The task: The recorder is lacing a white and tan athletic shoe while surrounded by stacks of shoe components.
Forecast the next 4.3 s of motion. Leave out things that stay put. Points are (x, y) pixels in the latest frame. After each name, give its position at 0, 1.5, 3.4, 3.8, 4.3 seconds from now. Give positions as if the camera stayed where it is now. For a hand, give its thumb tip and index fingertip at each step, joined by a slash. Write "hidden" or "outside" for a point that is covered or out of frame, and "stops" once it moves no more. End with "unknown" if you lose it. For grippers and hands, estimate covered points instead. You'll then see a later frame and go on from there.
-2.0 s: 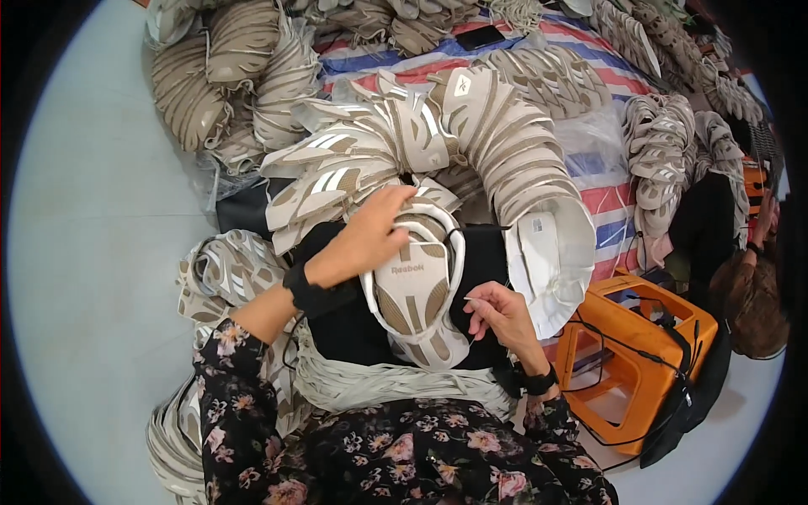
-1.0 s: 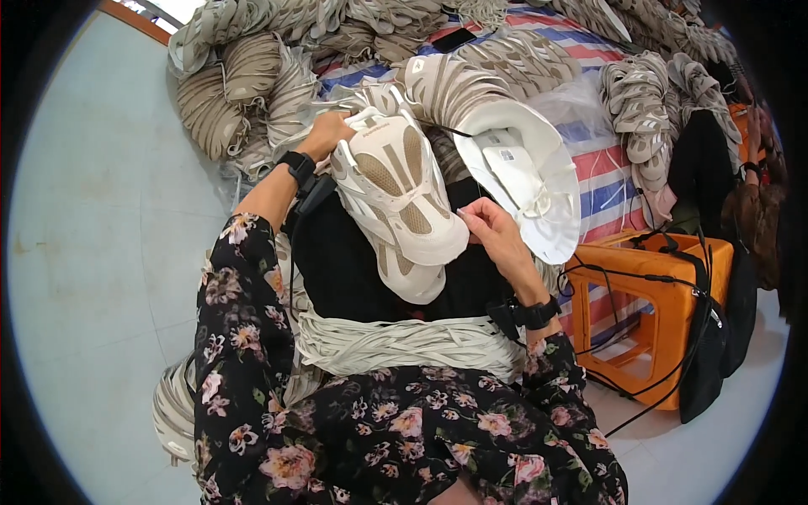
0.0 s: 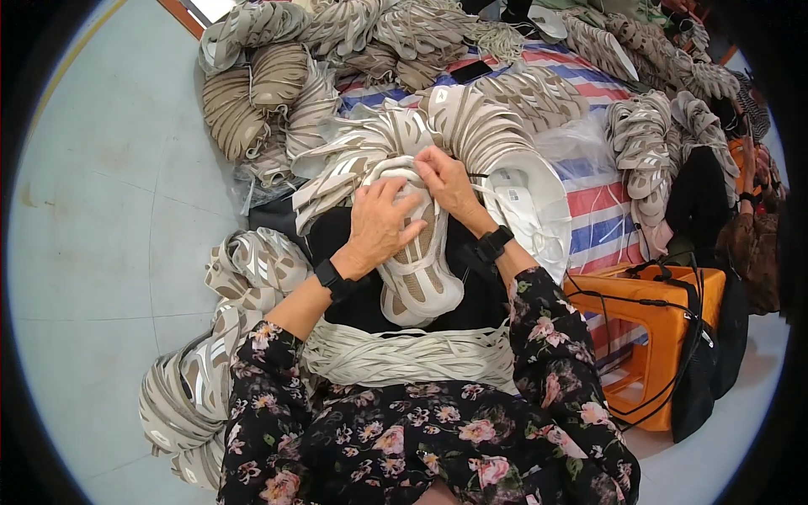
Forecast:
left hand: (419, 224)/(419, 197) (385, 215)/(375, 202) (405, 262)/(399, 271) (402, 263)/(402, 271) (411, 271)/(404, 270)
right hand: (422, 158)/(420, 159) (466, 184)/(461, 187) (434, 260)/(434, 257) (433, 261)/(433, 259) (424, 263)/(426, 259)

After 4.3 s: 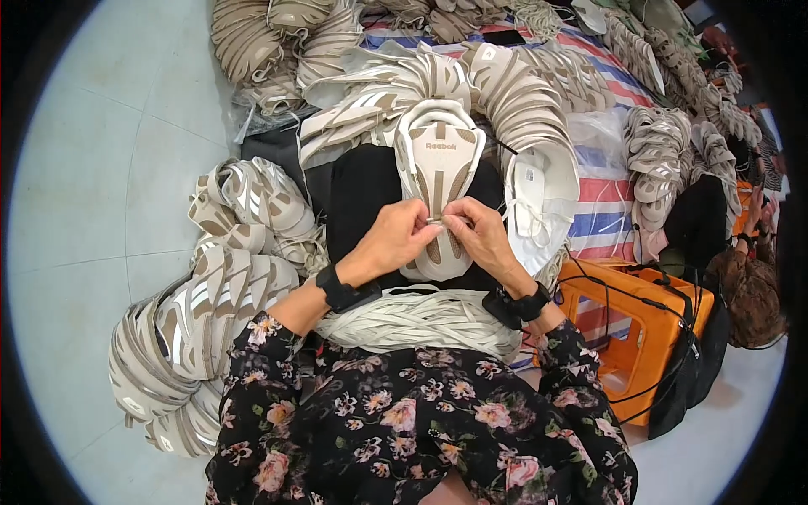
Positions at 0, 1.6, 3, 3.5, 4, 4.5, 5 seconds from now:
white and tan Reebok shoe upper: (438, 189) (431, 183) (431, 183) (431, 183) (424, 193) (415, 191) (422, 189)
flat off-white shoelace: (437, 222) (454, 204) (443, 213) (440, 208) (448, 218) stops
left hand: (431, 226)/(424, 224) (199, 213)/(191, 222) unknown
right hand: (448, 220)/(449, 215) (592, 198)/(590, 206) (715, 208)/(707, 176) (463, 202)/(459, 208) (489, 209)/(491, 205) (445, 219)/(443, 219) (454, 218)/(452, 222)

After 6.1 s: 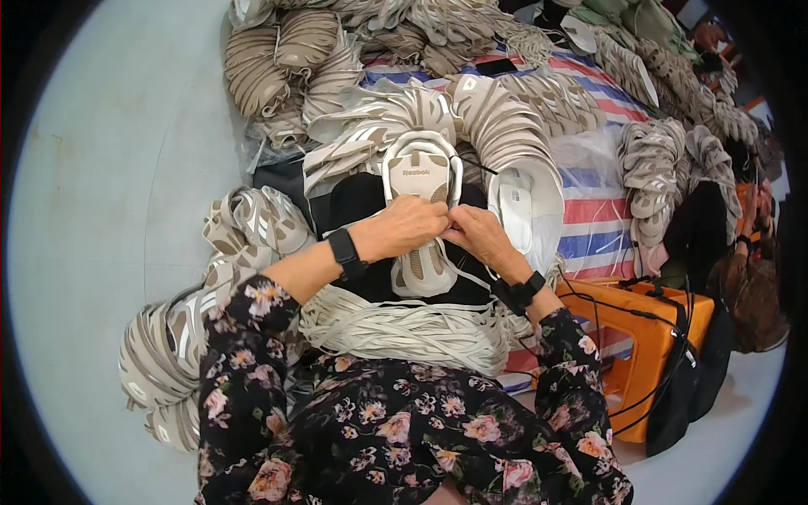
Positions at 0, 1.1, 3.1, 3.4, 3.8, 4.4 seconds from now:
flat off-white shoelace: (437, 244) (417, 246) (423, 239) (421, 240) (420, 241) (393, 184)
left hand: (432, 228)/(433, 222) (411, 243)/(413, 249) (416, 185)/(409, 186) (397, 158)/(401, 174) (388, 124)/(399, 132) (364, 106)/(374, 96)
right hand: (442, 237)/(453, 224) (423, 225)/(425, 227) (429, 112)/(431, 104) (418, 177)/(430, 173) (423, 84)/(424, 93) (382, 118)/(377, 125)

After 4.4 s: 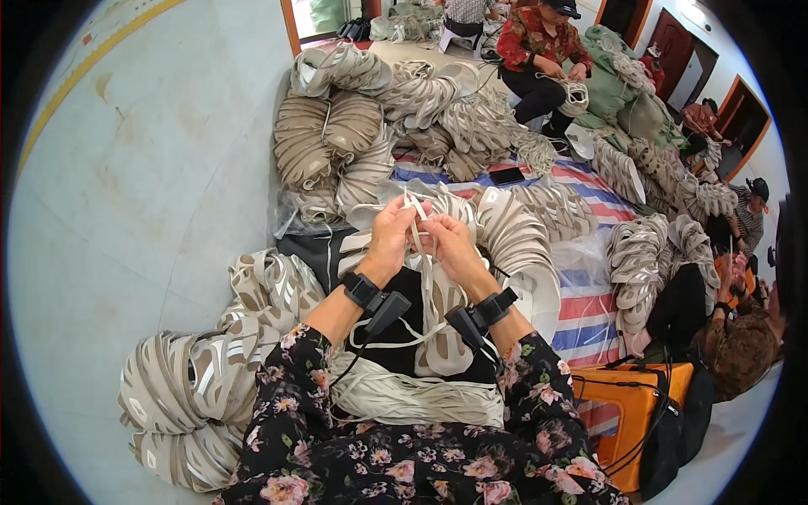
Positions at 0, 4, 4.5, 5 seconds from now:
flat off-white shoelace: (427, 278) hidden hidden (450, 317)
left hand: (414, 207)/(421, 199) (458, 380)/(471, 368) (446, 294)/(454, 285) (375, 298)/(372, 322)

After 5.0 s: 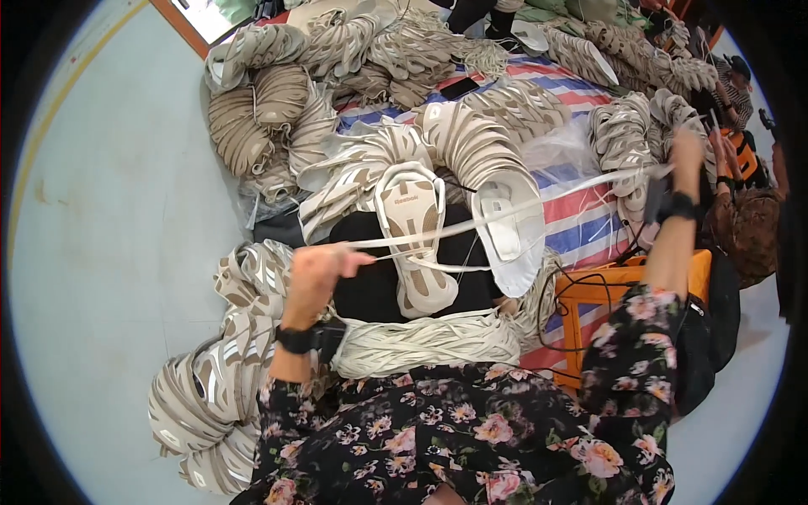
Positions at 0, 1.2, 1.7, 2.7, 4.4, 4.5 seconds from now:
flat off-white shoelace: (418, 250) (435, 264) (428, 261) (421, 249) (436, 263) (436, 263)
left hand: (326, 255)/(334, 279) (433, 224)/(430, 191) (400, 239)/(391, 245) (239, 298)/(239, 297) (426, 232)/(430, 237) (429, 235)/(431, 239)
right hand: (666, 123)/(662, 129) (447, 212)/(450, 205) (445, 252)/(459, 257) (607, 160)/(614, 162) (449, 248)/(448, 249) (449, 249)/(448, 249)

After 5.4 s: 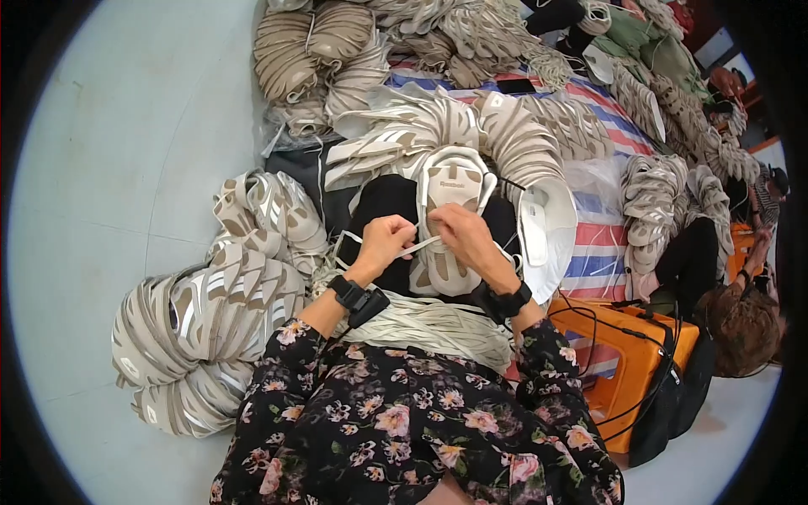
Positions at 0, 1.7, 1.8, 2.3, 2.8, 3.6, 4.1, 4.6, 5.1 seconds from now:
flat off-white shoelace: (427, 242) (453, 231) (444, 235) (448, 232) (449, 234) (445, 243) (440, 239) (449, 235) (452, 241)
left hand: (412, 227)/(414, 233) (423, 249)/(424, 248) (425, 258)/(424, 254) (421, 254)/(411, 252) (434, 245)/(427, 240) (432, 245)/(425, 245) (425, 230)/(419, 232) (406, 227)/(404, 227) (454, 221)/(458, 218)
right hand: (440, 225)/(435, 217) (529, 197)/(531, 179) (468, 228)/(468, 210) (543, 183)/(540, 168) (487, 200)/(485, 193) (440, 216)/(440, 217) (438, 216)/(439, 220) (469, 201)/(462, 195) (472, 236)/(475, 217)

